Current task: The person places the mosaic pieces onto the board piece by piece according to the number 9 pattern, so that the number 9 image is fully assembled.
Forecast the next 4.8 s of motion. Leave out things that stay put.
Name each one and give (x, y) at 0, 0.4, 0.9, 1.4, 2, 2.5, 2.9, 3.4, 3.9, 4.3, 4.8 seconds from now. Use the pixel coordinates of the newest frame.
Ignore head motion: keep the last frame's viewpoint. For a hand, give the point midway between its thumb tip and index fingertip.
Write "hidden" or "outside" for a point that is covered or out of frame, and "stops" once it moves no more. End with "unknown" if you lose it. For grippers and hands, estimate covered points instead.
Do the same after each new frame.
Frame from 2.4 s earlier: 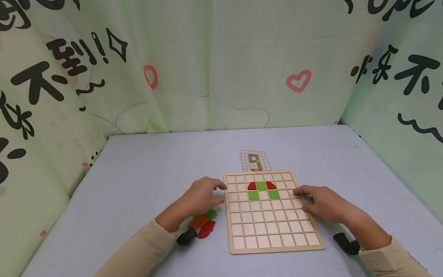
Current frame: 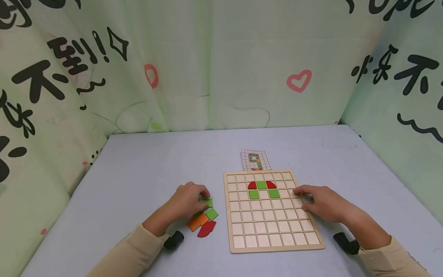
green square tile: (208, 203) (208, 203) (208, 201) (219, 197) (235, 197) (249, 198) (257, 198) (263, 200) (270, 202) (275, 203) (276, 204)
left hand: (215, 202) (215, 202) (215, 199) (225, 195) (241, 195) (255, 196) (262, 196) (269, 199) (275, 200) (279, 201) (281, 202)

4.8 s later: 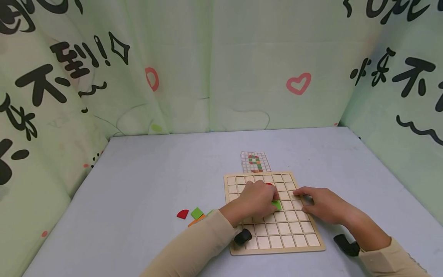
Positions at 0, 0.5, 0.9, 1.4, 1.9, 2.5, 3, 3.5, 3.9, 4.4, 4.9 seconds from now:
left hand: (281, 204) (280, 204) (281, 204) (282, 203) (283, 204) (284, 204) (285, 203) (275, 198) (263, 198) (246, 198) (231, 198)

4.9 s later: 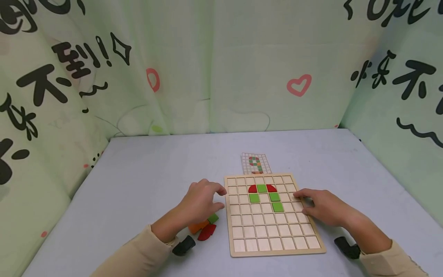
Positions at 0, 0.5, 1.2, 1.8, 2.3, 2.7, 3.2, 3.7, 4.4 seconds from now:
green square tile: (213, 219) (213, 219) (213, 217) (213, 217) (213, 217) (214, 216) (214, 215) (216, 214) (220, 210)
left hand: (231, 199) (221, 204) (220, 214) (221, 217) (219, 214) (220, 213) (219, 212) (221, 211) (226, 207)

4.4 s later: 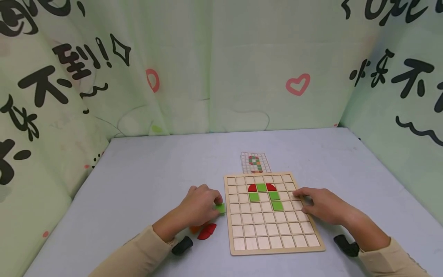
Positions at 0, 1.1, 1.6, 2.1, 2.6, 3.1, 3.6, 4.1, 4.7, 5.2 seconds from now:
green square tile: (220, 209) (247, 205) (254, 203) (260, 202) (263, 202) (266, 203) stops
left hand: (226, 206) (252, 203) (257, 201) (264, 199) (268, 199) (271, 201) stops

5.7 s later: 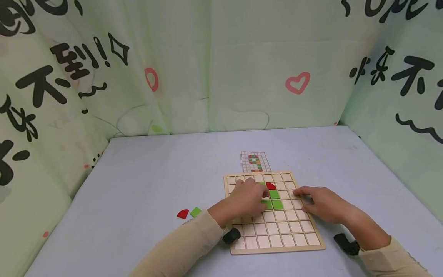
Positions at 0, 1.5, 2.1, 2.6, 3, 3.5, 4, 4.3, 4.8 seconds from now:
red quarter-circle tile: (183, 214) (183, 214) (183, 214) (183, 214) (183, 214) (184, 211) (185, 207) stops
left hand: (272, 199) (226, 196) (211, 196) (201, 200) (195, 208) (193, 210) (194, 207) stops

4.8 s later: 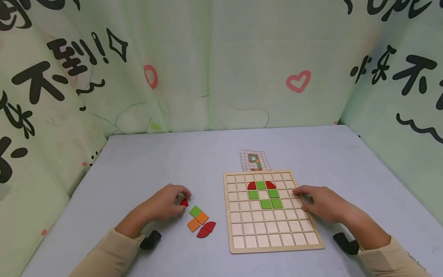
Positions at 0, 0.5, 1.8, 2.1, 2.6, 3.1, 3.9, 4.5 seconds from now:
red quarter-circle tile: (184, 202) (184, 203) (185, 201) (186, 200) (195, 198) (214, 198) (229, 201) (234, 199)
left hand: (193, 202) (192, 203) (195, 202) (196, 200) (204, 199) (223, 199) (238, 202) (242, 200)

